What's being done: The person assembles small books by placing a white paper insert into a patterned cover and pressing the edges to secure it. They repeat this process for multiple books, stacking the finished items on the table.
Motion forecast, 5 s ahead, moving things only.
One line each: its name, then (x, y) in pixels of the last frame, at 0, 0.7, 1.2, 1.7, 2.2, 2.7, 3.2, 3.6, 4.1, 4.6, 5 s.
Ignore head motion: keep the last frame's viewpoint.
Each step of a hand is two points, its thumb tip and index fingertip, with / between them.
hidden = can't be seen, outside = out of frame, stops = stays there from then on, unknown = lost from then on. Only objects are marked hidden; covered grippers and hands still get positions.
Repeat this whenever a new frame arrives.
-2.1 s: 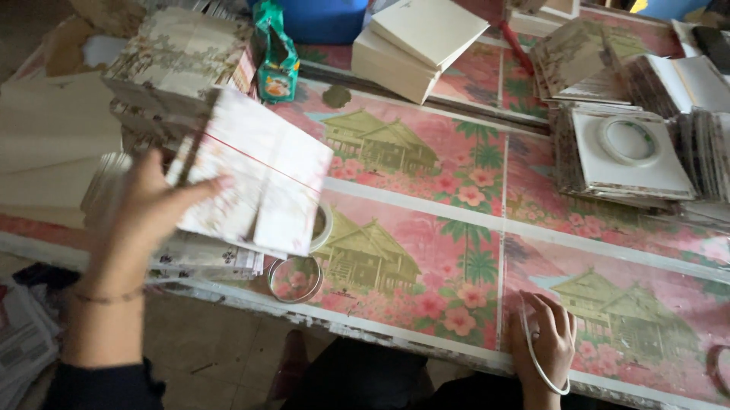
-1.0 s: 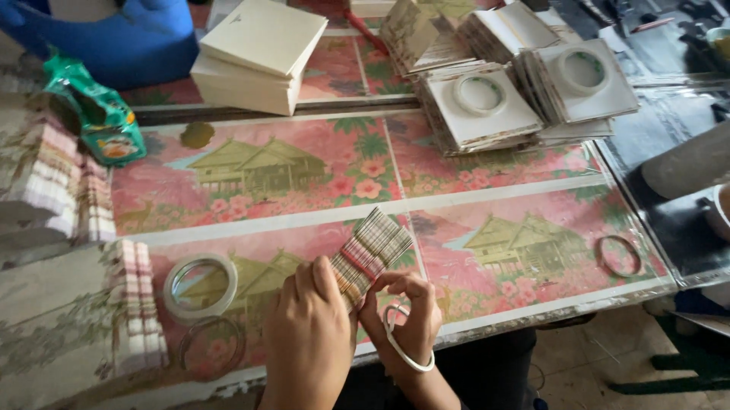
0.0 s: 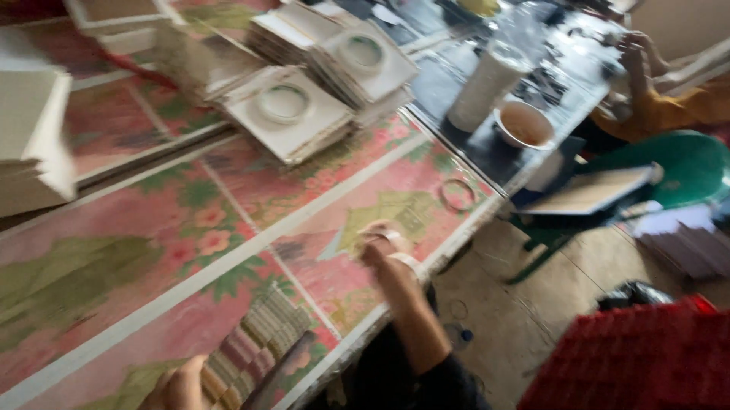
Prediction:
stack of floral-edged white covers: (232, 342) (249, 343) (234, 374) (337, 306) (396, 255) (297, 355) (321, 351) (257, 335) (71, 269) (53, 276) (53, 276)
single floral-edged white cover: hidden hidden hidden hidden hidden hidden hidden hidden (70, 259) (64, 269) (254, 330)
thin white tape roll: (401, 260) (433, 235) (328, 316) (417, 307) (474, 299) (416, 401) (274, 321) (398, 225) (421, 252) (424, 253) (428, 255)
red rubber band: (376, 236) (404, 197) stops
thin dark rubber band: hidden hidden hidden hidden hidden (199, 370) (221, 345) (326, 258) (414, 186) stops
right hand: (365, 234)/(360, 235) (385, 221)/(404, 188) (275, 365)/(293, 281) (368, 308)/(410, 250) (429, 265)/(481, 237) outside (230, 356)/(202, 324) (343, 211)/(342, 192) (380, 229)/(388, 218) (387, 221)/(387, 215) (407, 213)/(388, 213)

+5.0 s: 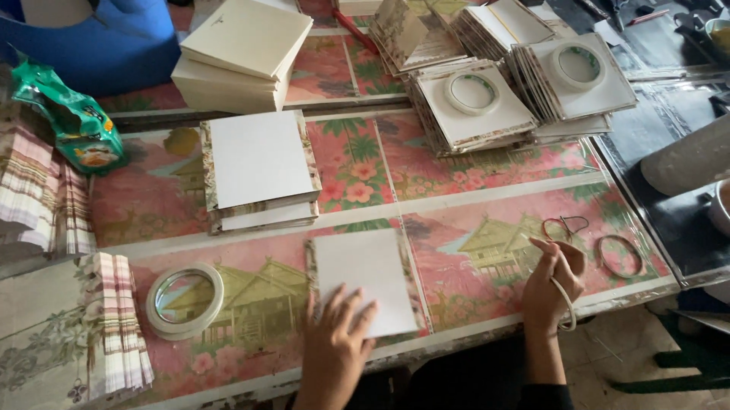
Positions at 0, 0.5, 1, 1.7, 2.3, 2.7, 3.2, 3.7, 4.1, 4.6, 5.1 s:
single floral-edged white cover: (363, 282) (374, 291) (371, 289) (370, 289) (370, 289) (370, 288) (373, 288) (371, 289) (370, 289) (381, 286) (381, 280)
thin white tape roll: (563, 303) (558, 303) (442, 348) (431, 368) (420, 386) (399, 383) (398, 383) (488, 360) (480, 357) (456, 381) (411, 386)
left hand: (372, 337)/(375, 301) (389, 337)/(379, 299) (372, 343)/(369, 312) (360, 355)/(355, 362) (327, 333)/(326, 327) (320, 332)/(318, 327) (326, 347)/(321, 330) (326, 351)/(314, 336) (325, 350)/(314, 335) (327, 324)/(314, 311) (359, 330)/(354, 328)
right hand: (559, 249)/(535, 240) (528, 247)/(527, 244) (417, 316)/(422, 304) (368, 354)/(378, 347) (366, 353)/(370, 354) (342, 351)/(349, 351) (345, 350)/(348, 347) (437, 337)/(442, 337) (432, 334)/(439, 336) (421, 349)/(424, 353) (368, 352)/(373, 351)

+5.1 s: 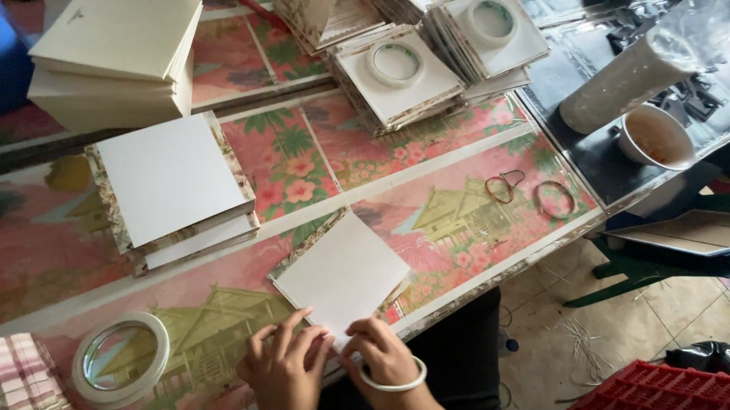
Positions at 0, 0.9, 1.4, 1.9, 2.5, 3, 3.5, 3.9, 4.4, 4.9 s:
single floral-edged white cover: (341, 277) (342, 277) (341, 276) (340, 278) (341, 276) (348, 278) (357, 266) stops
thin white tape roll: (392, 375) (409, 374) (407, 349) (436, 309) (460, 273) (426, 327) (387, 351) (420, 380) (423, 358) (417, 334)
left hand: (330, 333)/(325, 331) (336, 359)/(323, 336) (339, 357)/(327, 339) (342, 358)/(325, 344) (342, 356)/(326, 345) (289, 325)/(270, 310) (339, 330)/(336, 320) (342, 329)/(335, 324) (355, 346)/(337, 322) (353, 346)/(341, 323)
right hand: (343, 354)/(348, 351) (358, 353)/(356, 352) (352, 345)/(356, 340) (386, 314)/(385, 308) (410, 279)/(416, 275) (390, 332)/(391, 331) (350, 336)/(347, 337) (378, 356)/(378, 337) (375, 341)/(377, 339) (367, 333)/(372, 328)

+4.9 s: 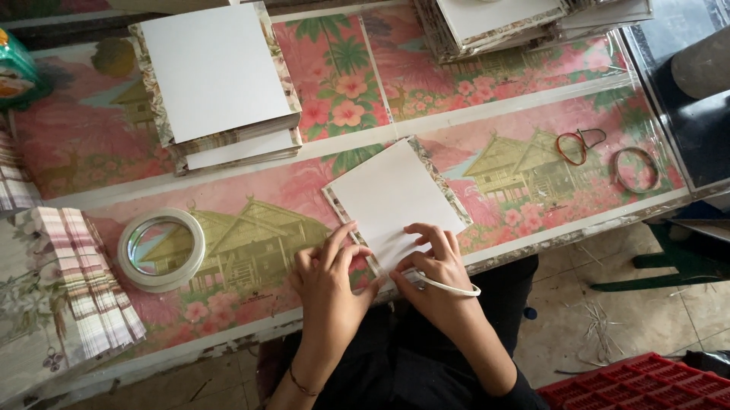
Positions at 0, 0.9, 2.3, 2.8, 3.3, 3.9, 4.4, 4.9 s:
single floral-edged white cover: (396, 206) (396, 206) (390, 209) (391, 206) (390, 206) (391, 208) (379, 209) (367, 201)
thin white tape roll: (446, 285) (525, 224) (441, 320) (436, 289) (479, 267) (515, 229) (481, 266) (464, 288)
left hand: (378, 283)/(369, 259) (383, 283)/(369, 261) (372, 282)/(359, 256) (373, 285)/(361, 254) (379, 286)/(361, 261) (380, 286)/(360, 263) (338, 272)/(321, 252) (404, 262)/(397, 221)
right hand: (394, 274)/(400, 270) (476, 221)/(479, 217) (397, 295)/(392, 283) (390, 272)/(397, 272) (419, 260)/(427, 254) (464, 223)/(473, 219) (454, 245)/(456, 254) (423, 263)/(422, 259)

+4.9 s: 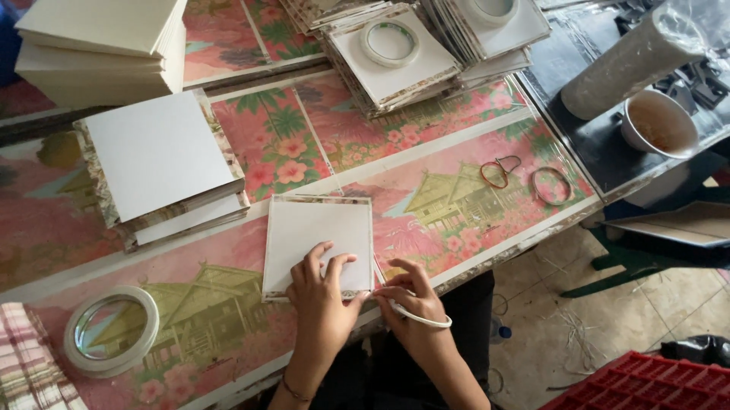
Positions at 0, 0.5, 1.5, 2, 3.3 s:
single floral-edged white cover: (319, 247) (319, 247) (417, 219) (452, 184) (452, 184)
single floral-edged white cover: (160, 155) (160, 155) (160, 155) (202, 184) (320, 271)
thin white tape roll: (420, 314) (435, 350) (460, 299) (474, 293) (360, 354)
left hand: (365, 299)/(351, 261) (371, 301)/(346, 263) (326, 248)/(316, 215) (214, 235)/(218, 212) (298, 349)/(296, 334)
right hand: (379, 298)/(377, 293) (388, 317)/(390, 315) (420, 276)/(429, 247) (432, 259)/(437, 246) (311, 347)/(310, 346)

